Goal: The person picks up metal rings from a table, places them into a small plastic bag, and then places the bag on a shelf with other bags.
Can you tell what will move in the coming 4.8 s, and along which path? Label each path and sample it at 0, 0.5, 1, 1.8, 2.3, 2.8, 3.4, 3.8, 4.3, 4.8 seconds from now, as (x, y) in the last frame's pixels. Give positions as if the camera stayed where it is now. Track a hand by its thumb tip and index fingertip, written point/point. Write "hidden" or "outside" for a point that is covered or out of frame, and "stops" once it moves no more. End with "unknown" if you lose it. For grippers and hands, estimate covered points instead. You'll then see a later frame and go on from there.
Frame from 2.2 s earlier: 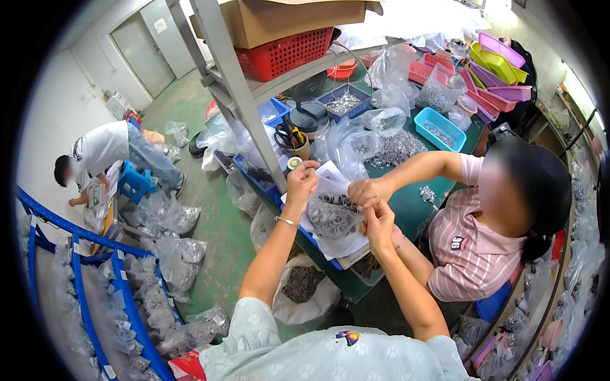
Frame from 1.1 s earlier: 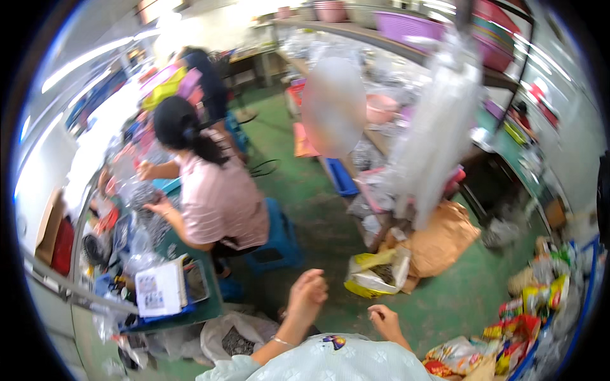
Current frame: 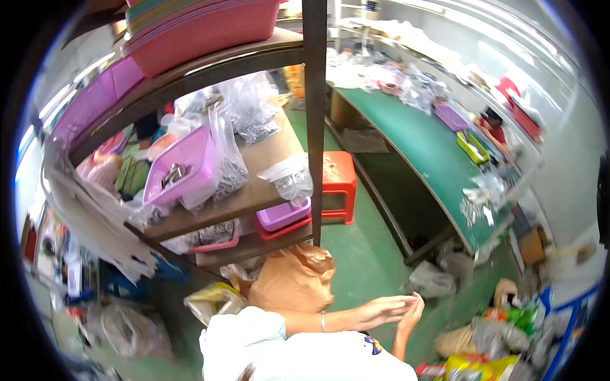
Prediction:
red plastic stool: (336, 184) (336, 184) (336, 184) (322, 147) (324, 136) (299, 109) stops
left hand: (401, 300)/(415, 299) (389, 212)/(397, 211) (345, 197)/(343, 201) (323, 181)/(321, 185) (299, 136)/(298, 136) (292, 109)/(290, 109) (276, 100)/(274, 100) (268, 97)/(267, 97) stops
right hand: (411, 298)/(414, 292) (384, 203)/(378, 203) (340, 198)/(338, 207) (327, 148)/(327, 156) (313, 151)/(312, 155) (281, 102)/(278, 101) (243, 89)/(240, 89) (247, 87)/(246, 89) (220, 88)/(218, 87) (216, 89)/(214, 89)

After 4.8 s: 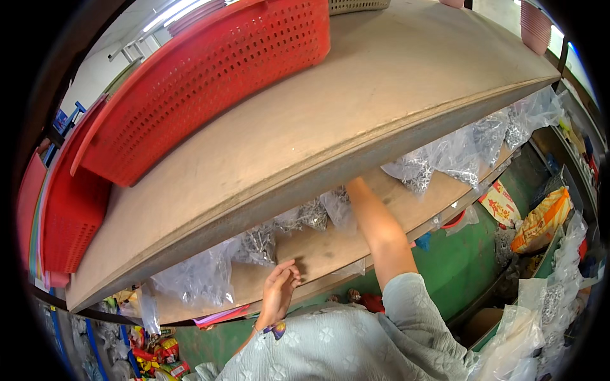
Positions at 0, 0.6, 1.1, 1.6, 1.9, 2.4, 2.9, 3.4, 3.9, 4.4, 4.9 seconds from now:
large clear bag of metal rings: hidden hidden hidden (336, 215) (341, 223) (342, 232) (383, 247) (391, 244) hidden hidden hidden
clear bag of silver metal pieces: (313, 214) (313, 214) (313, 214) (313, 214) (313, 214) (313, 214) (313, 214) (313, 214) (313, 214) (324, 231) (333, 211)
left hand: (288, 271)/(293, 262) (296, 269)/(303, 260) (310, 260)/(319, 250) (323, 236)/(334, 226) (334, 252)/(347, 251) (328, 269)/(343, 249) (357, 269)/(370, 261) (354, 262)/(361, 247) (319, 231)/(306, 221) (343, 235)/(324, 213) (347, 198)/(334, 182)
right hand: (331, 140)/(338, 134) (347, 135)/(351, 131) (374, 121)/(368, 116) (393, 143)/(381, 135) (409, 159)/(396, 159) (421, 178)/(402, 173) (447, 219)/(440, 213) (454, 204)/(455, 221) (391, 92)/(383, 79) (371, 124)/(372, 117) (344, 135)/(352, 112)

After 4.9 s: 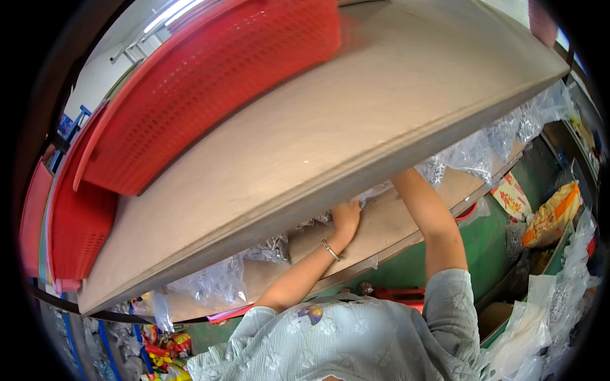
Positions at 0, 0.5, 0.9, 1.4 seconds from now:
small clear bag of metal parts: (376, 191) (369, 195) (365, 197) (358, 201)
clear bag of silver metal pieces: (341, 209) (347, 191) (342, 195) (320, 218)
left hand: (355, 196)/(341, 179) (321, 182)/(329, 183) (314, 191)/(323, 186) (330, 240)/(320, 222)
right hand: (350, 133)/(357, 108) (365, 155)/(360, 147) (351, 181)/(349, 167) (365, 185)/(367, 173)

